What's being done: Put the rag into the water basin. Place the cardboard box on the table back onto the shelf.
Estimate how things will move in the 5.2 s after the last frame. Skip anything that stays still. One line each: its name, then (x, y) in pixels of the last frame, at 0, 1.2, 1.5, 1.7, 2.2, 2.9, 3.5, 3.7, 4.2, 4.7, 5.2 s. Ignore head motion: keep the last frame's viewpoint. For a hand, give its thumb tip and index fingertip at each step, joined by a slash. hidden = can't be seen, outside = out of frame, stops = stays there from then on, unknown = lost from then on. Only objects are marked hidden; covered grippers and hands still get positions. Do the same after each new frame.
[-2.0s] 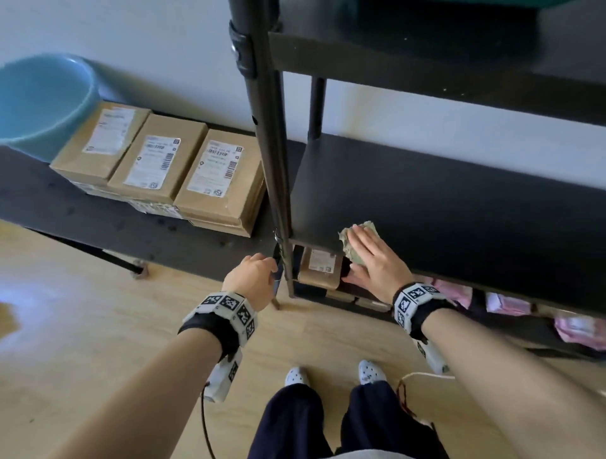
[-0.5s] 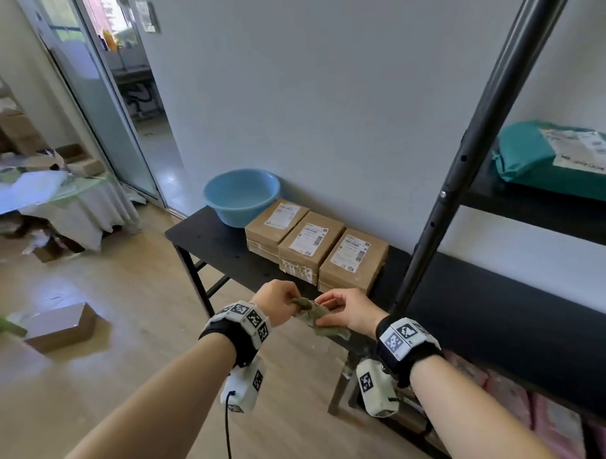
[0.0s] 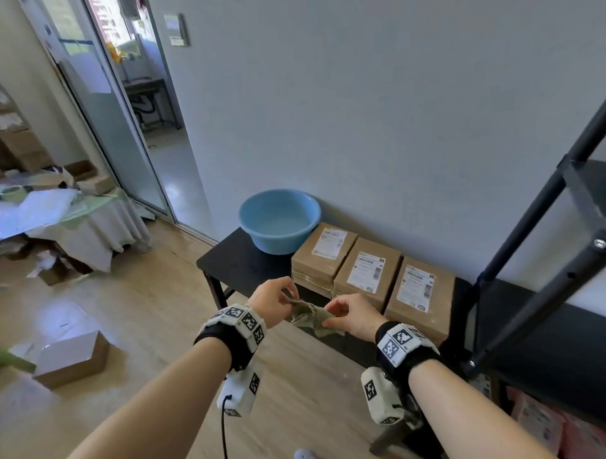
olive green rag: (312, 318) (276, 233) (281, 231) (283, 232) (283, 232) (283, 232) (283, 232) (283, 232) hidden hidden hidden
cardboard box with white label: (420, 298) (420, 298) (420, 298) (420, 298) (420, 298) (420, 299) (428, 359) (454, 423) outside outside outside
left hand: (294, 306)/(298, 301) (262, 219)/(268, 223) (270, 216)/(274, 218) (276, 214)/(283, 214) (340, 274)/(350, 266) (391, 313)/(388, 307) (408, 382)/(397, 352) (429, 448)/(418, 412) outside outside outside
right hand: (320, 325)/(321, 316) (284, 222)/(281, 223) (284, 225)/(289, 220) (296, 222)/(301, 215) (369, 278)/(376, 264) (434, 320)/(452, 308) (458, 404)/(472, 377) outside/(496, 442) outside outside outside

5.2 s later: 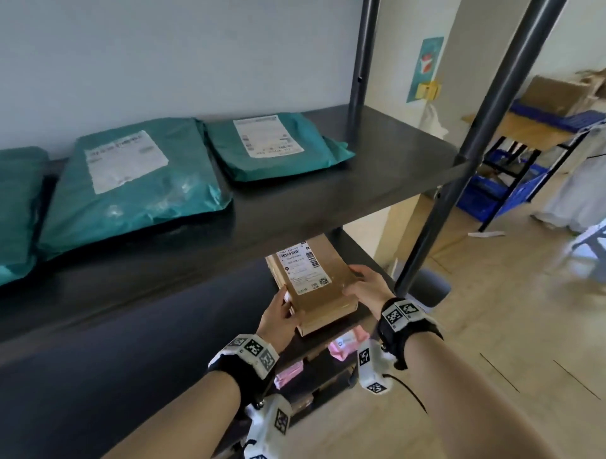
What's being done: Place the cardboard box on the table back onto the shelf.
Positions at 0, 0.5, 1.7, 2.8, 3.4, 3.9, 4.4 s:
cardboard box with white label and printed tape: outside outside outside outside outside (127, 435) (195, 335)
left hand: (301, 316)/(288, 286) (287, 338)/(286, 306) unknown

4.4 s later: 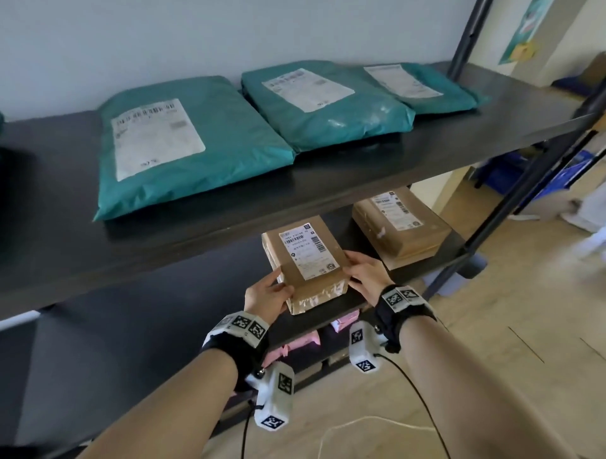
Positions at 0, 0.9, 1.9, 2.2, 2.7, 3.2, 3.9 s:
cardboard box with yellow-marked label: outside outside outside outside outside outside (174, 313)
left hand: (291, 289)/(280, 267) outside outside outside outside outside (136, 367)/(139, 337)
right hand: (346, 273)/(339, 257) outside outside outside outside outside (213, 331)/(208, 301)

